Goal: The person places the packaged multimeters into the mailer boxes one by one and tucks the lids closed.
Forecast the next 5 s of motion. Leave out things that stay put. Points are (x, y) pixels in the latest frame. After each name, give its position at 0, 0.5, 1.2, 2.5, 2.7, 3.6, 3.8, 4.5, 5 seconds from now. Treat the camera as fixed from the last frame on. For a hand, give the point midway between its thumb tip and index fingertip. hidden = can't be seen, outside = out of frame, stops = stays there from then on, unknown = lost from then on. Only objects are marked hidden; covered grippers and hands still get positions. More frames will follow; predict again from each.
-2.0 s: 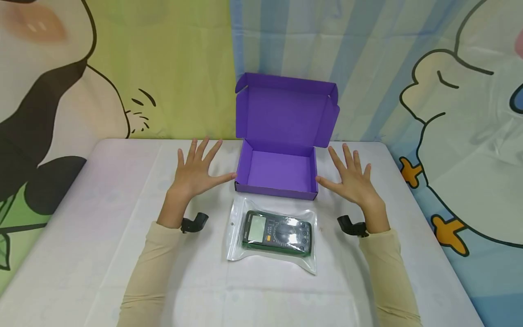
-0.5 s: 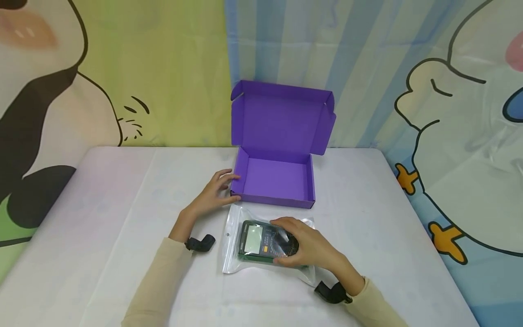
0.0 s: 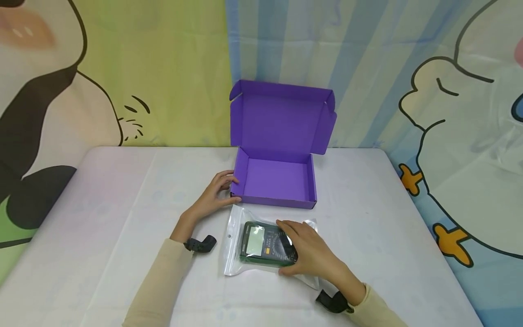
multimeter in a plastic bag: (273, 244) (273, 245) (276, 249) (295, 203) (295, 197) (280, 184) (277, 184) (269, 181) (270, 176)
right hand: (276, 249) (278, 248) (281, 252) (302, 208) (302, 201) (286, 187) (283, 187) (273, 183) (272, 177)

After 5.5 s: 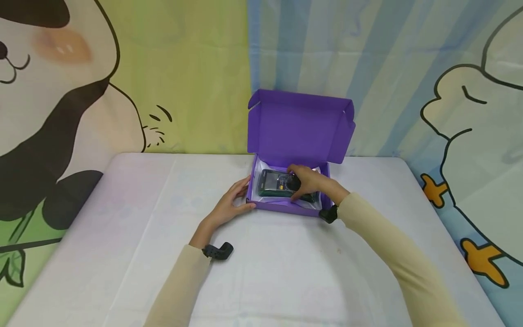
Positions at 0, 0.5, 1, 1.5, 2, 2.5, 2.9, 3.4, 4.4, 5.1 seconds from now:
left hand: (250, 191) (251, 191) (250, 192) (249, 185) (243, 149) (244, 131) (251, 132) (256, 137) (261, 139) (253, 141)
right hand: (287, 186) (287, 186) (289, 183) (310, 180) (345, 148) (344, 140) (344, 139) (338, 141) (338, 146) (344, 148)

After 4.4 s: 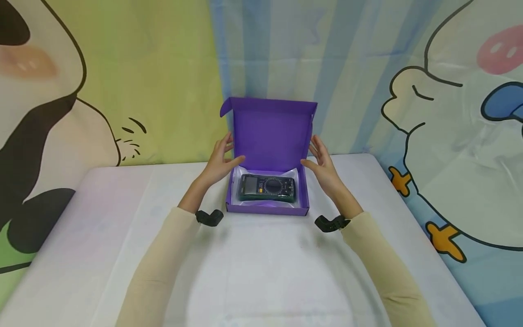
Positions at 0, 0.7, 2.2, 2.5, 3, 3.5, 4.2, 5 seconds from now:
purple mailer box: (270, 163) (269, 166) (268, 171) (268, 172) (268, 173) (268, 174) (267, 175) (268, 184)
left hand: (235, 144) (228, 146) (225, 158) (224, 160) (223, 163) (221, 162) (220, 164) (221, 183)
right hand: (309, 146) (314, 147) (314, 164) (314, 167) (312, 168) (314, 170) (317, 168) (314, 186)

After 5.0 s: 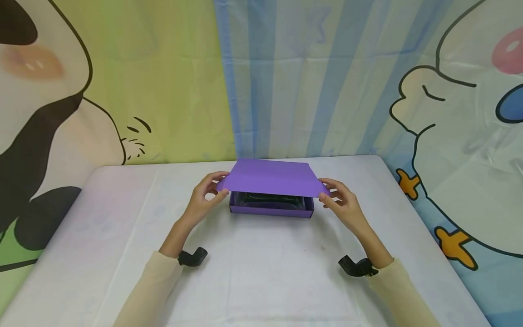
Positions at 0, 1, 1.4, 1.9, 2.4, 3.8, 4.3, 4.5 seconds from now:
left hand: (225, 184) (227, 200) (227, 204) (227, 206) (227, 207) (229, 211) (231, 218) (231, 219)
right hand: (319, 188) (314, 197) (313, 200) (312, 204) (311, 208) (310, 213) stops

